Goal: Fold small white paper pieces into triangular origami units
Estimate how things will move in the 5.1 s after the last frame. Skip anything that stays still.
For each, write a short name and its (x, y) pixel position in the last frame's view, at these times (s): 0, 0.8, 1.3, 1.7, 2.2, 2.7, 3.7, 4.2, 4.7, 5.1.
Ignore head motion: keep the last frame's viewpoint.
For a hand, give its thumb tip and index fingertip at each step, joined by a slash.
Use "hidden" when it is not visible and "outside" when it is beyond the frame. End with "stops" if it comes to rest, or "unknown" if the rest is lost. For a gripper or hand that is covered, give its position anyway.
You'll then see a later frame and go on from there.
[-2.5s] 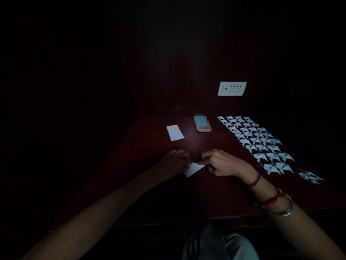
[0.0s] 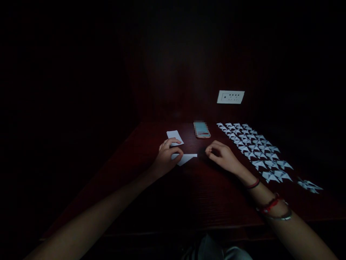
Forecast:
folded white paper: (184, 158) (190, 163) (189, 162) (189, 172) (193, 170) (196, 168) (196, 168) (196, 167) (194, 167) (193, 166)
left hand: (182, 154)/(183, 157) (187, 159)/(189, 161) (188, 159)/(186, 161) (189, 166)/(188, 163) (189, 173)/(192, 168) (190, 171)/(195, 167) (189, 171)/(196, 166) (191, 174)/(198, 167) (195, 180)/(199, 169) (195, 180)/(200, 169)
right hand: (208, 155)/(207, 155) (199, 162)/(197, 163) (199, 160)/(196, 159) (195, 167)/(193, 167) (197, 166)/(197, 168) (199, 163)/(197, 164) (198, 162)/(201, 165) (199, 163)/(203, 166) (202, 163)/(204, 167) (204, 165)/(206, 167)

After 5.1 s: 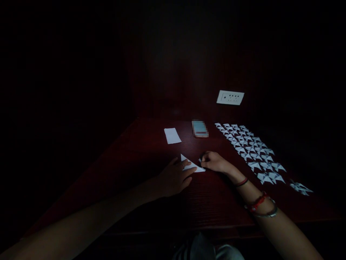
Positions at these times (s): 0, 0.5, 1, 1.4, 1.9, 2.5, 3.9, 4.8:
folded white paper: (191, 165) (190, 165) (188, 164) (192, 161) (198, 162) (201, 163) (186, 163) (192, 165)
narrow white paper strip: (201, 160) (200, 161) (206, 159) (227, 157) (301, 175) (299, 183) stops
left hand: (192, 179)/(198, 169) (193, 181)/(199, 170) (190, 180)/(197, 170) (201, 181)/(211, 169) (304, 185)/(309, 179) (215, 163)/(220, 158) (182, 168)/(187, 160) (183, 175)/(188, 165)
right hand: (202, 164)/(203, 167) (203, 166)/(204, 168) (207, 165)/(208, 167) (232, 163)/(232, 165) (318, 184)/(317, 185) (247, 164)/(248, 166) (193, 159)/(193, 155) (193, 158)/(189, 156)

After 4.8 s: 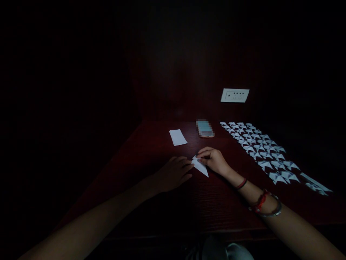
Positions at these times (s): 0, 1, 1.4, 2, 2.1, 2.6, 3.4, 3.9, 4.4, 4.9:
folded white paper: (200, 166) (199, 168) (201, 167) (201, 167) (201, 167) (201, 166) (202, 167) (204, 168) (204, 167) (195, 158)
left hand: (192, 176)/(196, 167) (190, 175)/(195, 166) (194, 167)/(196, 165) (194, 169)/(199, 164) (194, 169)/(198, 165) (195, 168)/(198, 165) (196, 169)/(199, 165) (197, 169)/(199, 168) (196, 172)/(200, 168) (192, 157)/(194, 158)
right hand: (200, 159)/(196, 157) (200, 163)/(194, 164) (205, 163)/(199, 165) (206, 164)/(200, 161) (205, 164)/(200, 161) (207, 163)/(205, 164) (206, 159)/(204, 159) (202, 162)/(203, 162) (202, 159)/(201, 161) (200, 157)/(198, 157)

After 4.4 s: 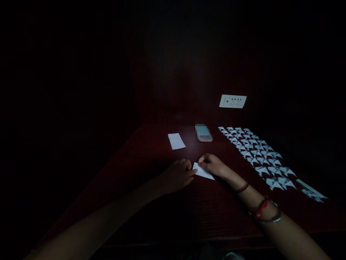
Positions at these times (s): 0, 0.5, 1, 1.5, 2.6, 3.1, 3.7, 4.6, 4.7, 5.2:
folded white paper: (202, 171) (192, 162) (192, 162) (193, 165) (194, 167) (192, 169) stops
left hand: (194, 177)/(197, 172) (190, 161)/(192, 162) (190, 163)/(191, 165) (187, 161)/(187, 165) (185, 173)/(193, 170) (183, 174)/(192, 169) (182, 175)/(192, 169) (184, 177)/(193, 170) stops
right hand: (200, 164)/(199, 165) (197, 161)/(195, 161) (195, 163)/(193, 163) (202, 162)/(201, 164) (200, 164)/(196, 163) (198, 170)/(194, 172) (200, 171)/(193, 172) (202, 169)/(192, 170) (202, 168)/(192, 168) (203, 169)/(197, 171)

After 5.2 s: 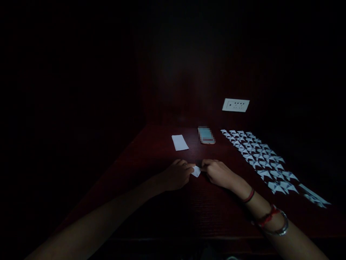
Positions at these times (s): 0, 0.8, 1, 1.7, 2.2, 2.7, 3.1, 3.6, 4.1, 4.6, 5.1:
folded white paper: (196, 171) (199, 172) (196, 165) (198, 166) (197, 165) (198, 170) (197, 163) (197, 168) (197, 164) (199, 166) (199, 162)
left hand: (189, 176)/(195, 172) (196, 172)/(199, 167) (192, 162)/(193, 164) (192, 162)/(193, 164) (192, 162)/(192, 164) (194, 167)/(197, 168) (190, 161)/(191, 164) (195, 167)/(197, 169) (190, 161)/(191, 165) (194, 171)/(198, 166) (196, 163)/(197, 163)
right hand: (206, 170)/(201, 171) (201, 167)/(202, 168) (201, 162)/(200, 163) (207, 163)/(207, 164) (201, 163)/(199, 157) (202, 167)/(202, 168) (205, 162)/(202, 159) (199, 169)/(198, 168) (205, 163)/(204, 162) (203, 165)/(204, 167) (202, 163)/(201, 163)

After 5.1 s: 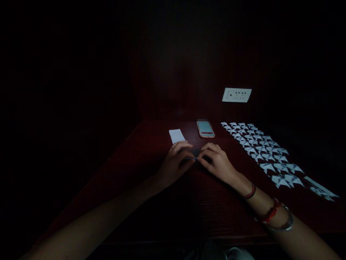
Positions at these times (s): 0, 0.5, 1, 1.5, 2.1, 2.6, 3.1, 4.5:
left hand: (193, 160)/(195, 159) (191, 159)/(193, 160) (186, 153)/(187, 156) (191, 165)/(192, 159) (190, 164)/(192, 160) (188, 162)/(191, 160) (188, 162)/(188, 157) (186, 158)/(188, 156)
right hand: (200, 159)/(199, 160) (199, 162)/(198, 162) (199, 160)/(197, 158) (201, 162)/(199, 159) (200, 160)/(197, 157) (194, 149)/(194, 152) (193, 156)/(192, 158) (194, 156)/(192, 157)

